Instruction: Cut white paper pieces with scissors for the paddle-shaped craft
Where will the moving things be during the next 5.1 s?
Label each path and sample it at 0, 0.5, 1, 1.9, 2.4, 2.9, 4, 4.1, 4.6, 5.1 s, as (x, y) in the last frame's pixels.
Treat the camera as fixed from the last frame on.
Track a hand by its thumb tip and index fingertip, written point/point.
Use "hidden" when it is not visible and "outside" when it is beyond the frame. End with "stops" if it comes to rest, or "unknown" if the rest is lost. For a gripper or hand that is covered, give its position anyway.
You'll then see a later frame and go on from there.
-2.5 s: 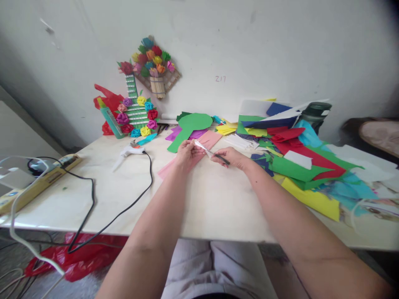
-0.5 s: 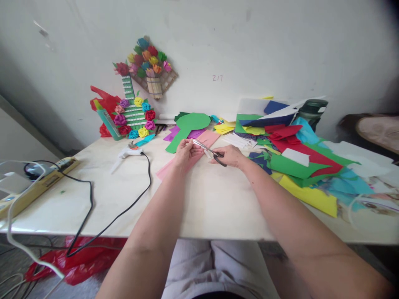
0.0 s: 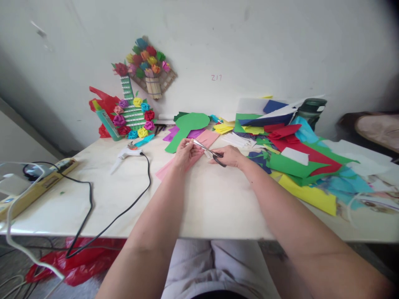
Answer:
black-handled scissors: (210, 151) (210, 151) (209, 151) (210, 151) (210, 151) (210, 151) (217, 140) stops
left hand: (194, 140)/(193, 142) (193, 140)/(192, 142) (193, 139)/(191, 143) (195, 141)/(193, 143) (197, 141)/(195, 144) (198, 141)/(196, 144) (200, 142)/(199, 145) (200, 142)/(199, 146) (203, 144)/(205, 143) (201, 142)/(202, 147)
right hand: (211, 161)/(210, 155) (211, 161)/(211, 157) (210, 161)/(212, 157) (210, 160)/(210, 155) (210, 160)/(210, 155) (210, 159)/(209, 154) (210, 150)/(210, 147) stops

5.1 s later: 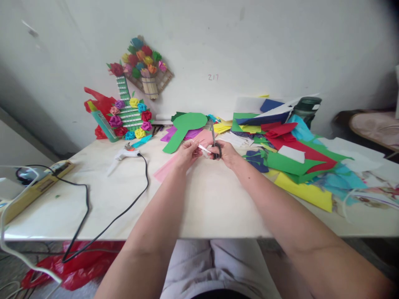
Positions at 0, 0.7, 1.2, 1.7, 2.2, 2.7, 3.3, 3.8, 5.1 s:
black-handled scissors: (214, 141) (214, 141) (212, 141) (208, 151) (206, 152) (207, 151) stops
left hand: (199, 142)/(200, 147) (196, 139)/(200, 146) (199, 143)/(199, 144) (195, 141)/(195, 143) (192, 141)/(192, 143) stops
right hand: (209, 149)/(208, 145) (208, 150)/(209, 144) (207, 149)/(207, 145) (204, 158)/(206, 156) (206, 161)/(207, 156) (208, 160)/(209, 152) (210, 160)/(210, 152) stops

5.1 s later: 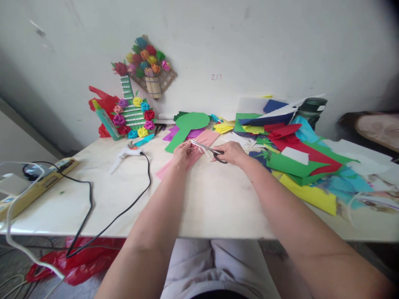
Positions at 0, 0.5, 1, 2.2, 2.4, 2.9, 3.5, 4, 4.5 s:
black-handled scissors: (209, 149) (209, 149) (209, 149) (210, 149) (210, 149) (223, 148) (226, 156) stops
left hand: (191, 141)/(193, 142) (193, 143)/(194, 142) (192, 142)/(194, 142) (197, 144)/(198, 142) (197, 144)/(198, 143) (198, 144)/(200, 141) (203, 144)/(204, 144) (202, 142)/(205, 145) (203, 142)/(203, 148)
right hand: (213, 157)/(211, 151) (213, 157)/(211, 150) (212, 157)/(211, 151) (211, 157)/(212, 152) (211, 156)/(212, 152) (223, 154)/(226, 153) (212, 145)/(209, 149) (208, 150)/(207, 152) (209, 149)/(208, 148)

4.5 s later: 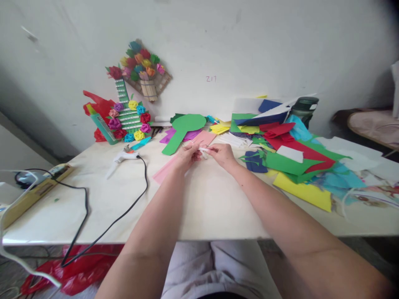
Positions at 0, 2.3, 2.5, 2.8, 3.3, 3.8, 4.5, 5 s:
small white paper strip: (203, 151) (202, 142) (201, 142) (198, 150) (189, 151) stops
green and white paddle-shaped cutout: (184, 129) hidden (191, 132) stops
right hand: (206, 151)/(205, 149) (206, 146)/(207, 152) (206, 147)/(206, 151) (201, 152)/(202, 155) (193, 152)/(195, 154) (194, 151)/(196, 155) (193, 152)/(195, 153) (192, 155)/(193, 156)

